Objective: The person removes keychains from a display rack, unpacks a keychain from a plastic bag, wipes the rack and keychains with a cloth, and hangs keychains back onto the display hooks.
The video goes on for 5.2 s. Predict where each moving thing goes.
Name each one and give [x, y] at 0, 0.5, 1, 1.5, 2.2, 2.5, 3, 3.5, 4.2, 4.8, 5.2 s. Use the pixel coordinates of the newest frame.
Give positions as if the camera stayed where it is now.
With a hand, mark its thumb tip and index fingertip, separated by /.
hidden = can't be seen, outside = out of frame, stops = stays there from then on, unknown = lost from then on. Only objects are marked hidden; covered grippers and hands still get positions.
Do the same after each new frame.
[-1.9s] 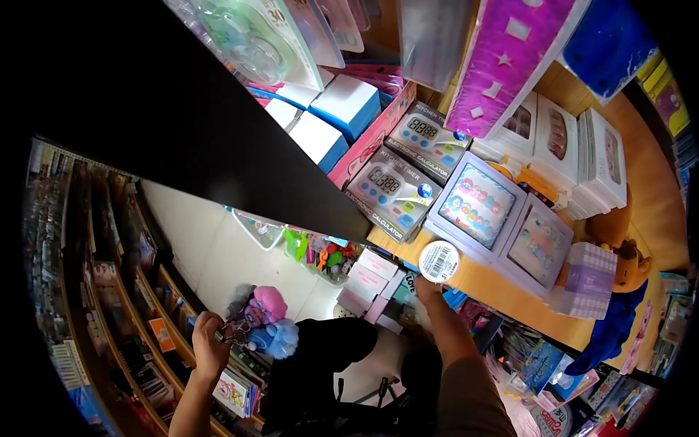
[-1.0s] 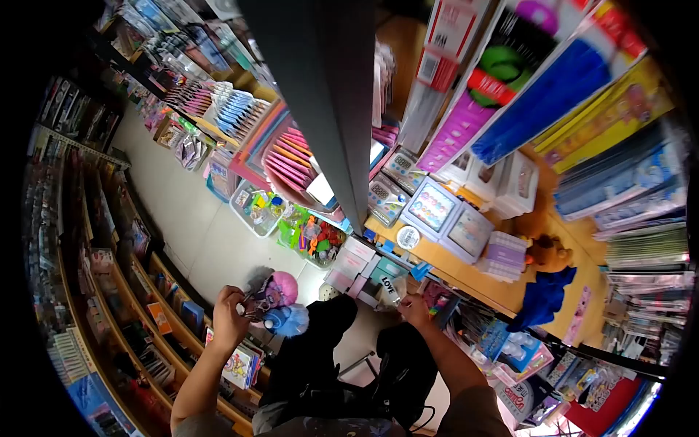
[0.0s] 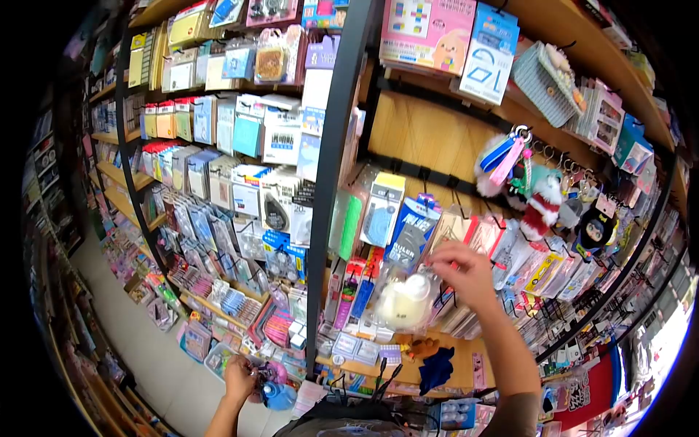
bunch of blue and pink pom-pom keychains: [275, 389] [258, 389] [254, 398] [277, 386] [344, 344] [371, 341] [407, 351] [425, 322] [406, 163] [400, 140] [399, 142]
cream pom-pom keychain in clear bag: [404, 300] [405, 153] [389, 142] [391, 137] [390, 138] [390, 138] [390, 138] [390, 138] hidden hidden hidden
left hand: [254, 371]/[248, 370] [236, 370]/[231, 370] [232, 377]/[226, 378] [233, 380]/[229, 378] [330, 292]/[326, 280] [376, 282]/[378, 269] [397, 304]/[391, 292] [422, 266]/[417, 258] [414, 81]/[420, 77] [363, 170]/[373, 138] [287, 298]/[288, 285]
right hand: [435, 268]/[434, 260] [424, 82]/[421, 72] [404, 79]/[401, 72] [411, 89]/[406, 81] [334, 304]/[334, 257] [391, 291]/[396, 256] [413, 304]/[413, 281] [427, 262]/[431, 245] [422, 87]/[422, 77] [405, 75]/[405, 66] [407, 85]/[405, 80]

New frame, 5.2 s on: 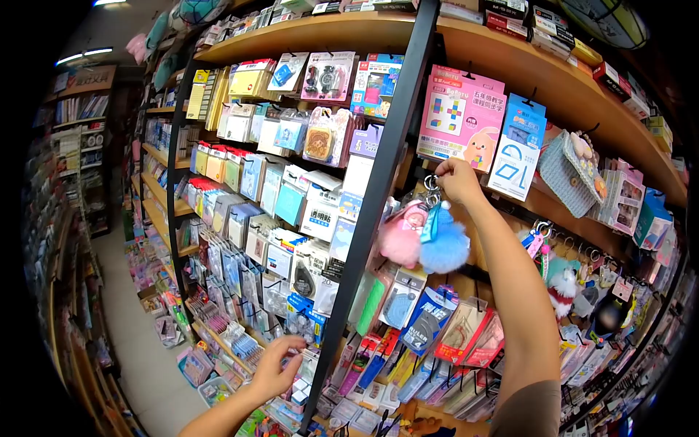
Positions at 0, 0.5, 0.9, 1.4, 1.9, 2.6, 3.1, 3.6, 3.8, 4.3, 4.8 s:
left hand: [300, 358]/[303, 347] [275, 387]/[276, 382] [276, 392]/[276, 388] [276, 398]/[276, 394] [272, 401]/[273, 398] [401, 254]/[407, 238] [411, 249]/[415, 239] [413, 254]/[410, 247] [411, 259]/[404, 254] [403, 300]/[392, 295] [341, 413]/[335, 411]
right hand: [439, 181]/[438, 175] [420, 203]/[444, 188] [426, 190]/[446, 184] [417, 210]/[421, 198] [434, 209]/[444, 197] [440, 214]/[435, 206] [441, 216]/[435, 208] [425, 207]/[428, 206] [421, 208]/[427, 204] [426, 209]/[431, 206] [454, 201]/[450, 202]

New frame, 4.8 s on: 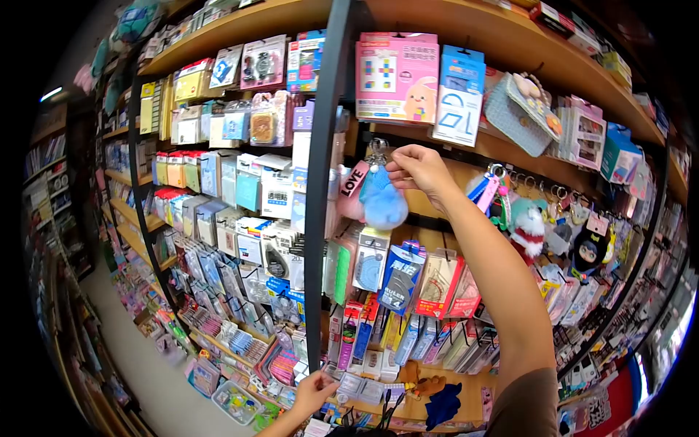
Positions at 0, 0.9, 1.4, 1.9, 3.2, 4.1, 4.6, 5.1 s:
left hand: [337, 385]/[331, 384] [344, 391]/[346, 393] [421, 404]/[427, 406] [450, 424]/[452, 423] outside outside outside outside
right hand: [395, 156]/[393, 158] [383, 376]/[371, 361] [435, 415]/[430, 398] [466, 427]/[463, 420] [464, 413]/[464, 411] [416, 394]/[412, 390] [423, 396]/[422, 394] [418, 393]/[417, 392]

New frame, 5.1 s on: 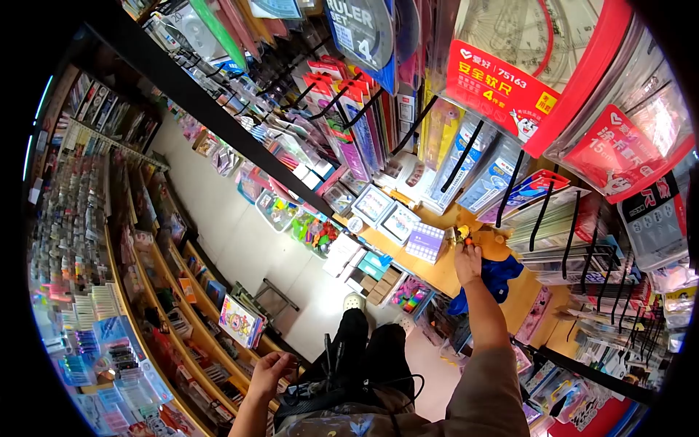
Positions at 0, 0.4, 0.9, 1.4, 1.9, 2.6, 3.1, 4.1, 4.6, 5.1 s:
brown capybara plush keychains: [486, 243] [485, 245] [434, 345] [303, 430] hidden hidden hidden hidden hidden hidden
left hand: [285, 355]/[293, 358] [285, 348]/[293, 352] [295, 342]/[304, 346] [326, 412]/[329, 397] unknown
right hand: [461, 253]/[462, 251] [479, 253]/[482, 247] [450, 328]/[457, 319] [358, 409]/[358, 398] unknown

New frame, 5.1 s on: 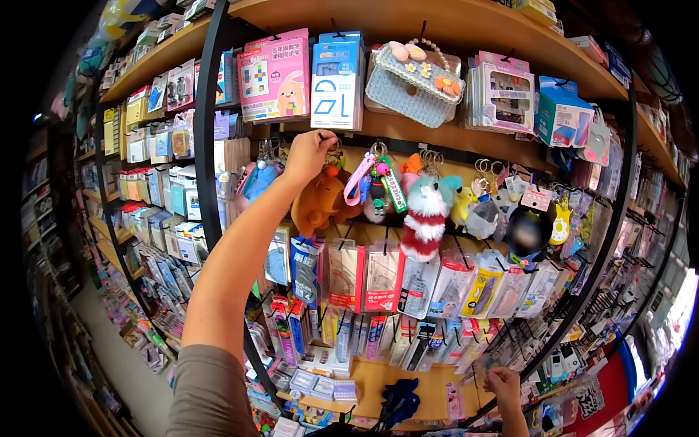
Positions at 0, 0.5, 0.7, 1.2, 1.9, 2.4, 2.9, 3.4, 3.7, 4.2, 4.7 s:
bunch of strap keychains with pink plush: [375, 184] [375, 184] [375, 184] [375, 184] [375, 184] [375, 184] [373, 185] [374, 186] [356, 226] [319, 329] [329, 358]
left hand: [333, 140]/[333, 139] [333, 138]/[333, 138] [336, 140]/[335, 140] [332, 146]/[331, 147] [321, 145]/[322, 143] [368, 149]/[368, 135] [380, 149]/[378, 136] [376, 143]/[380, 131] [360, 191]/[369, 183] [291, 285]/[284, 281] [327, 351]/[317, 346]
right hand: [492, 373]/[489, 374] [498, 381]/[495, 383] [496, 382]/[493, 384] [485, 382]/[482, 383] [485, 394]/[483, 395] [486, 402]/[482, 403] [479, 416]/[477, 416] [474, 405]/[471, 406] [472, 405]/[470, 406] [445, 402]/[444, 402] [454, 417]/[455, 419]

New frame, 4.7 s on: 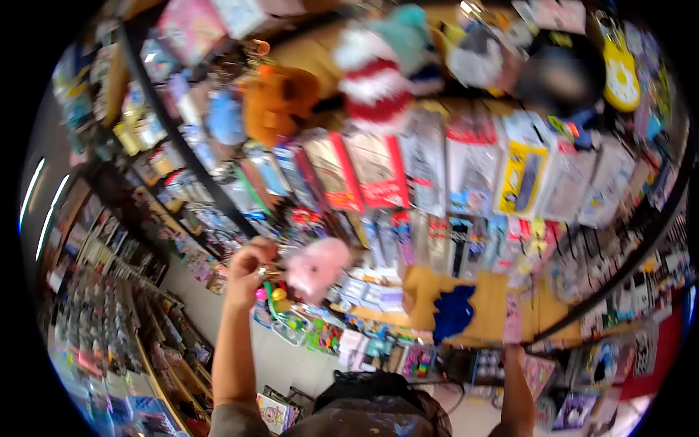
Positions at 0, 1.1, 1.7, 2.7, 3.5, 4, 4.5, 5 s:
bunch of strap keychains with pink plush: [300, 275] [321, 313] [308, 299] [277, 292] [272, 289] [287, 294] [263, 310] [278, 342]
blue cloth: [452, 312] [427, 320] [480, 261] [283, 313] [393, 300] [415, 312] [445, 304] [454, 302]
left hand: [274, 270]/[265, 264] [294, 315]/[303, 306] [268, 296]/[271, 290] [247, 269]/[248, 271] [246, 280]/[250, 280] [257, 286]/[257, 286] [239, 299]/[240, 299] [255, 345]/[254, 341]
right hand: [504, 342]/[505, 345] [443, 335]/[452, 310] [461, 322]/[488, 295] [303, 351]/[299, 334] [384, 322]/[386, 291] [416, 318]/[420, 301] [428, 319]/[434, 307] [438, 338]/[442, 335]

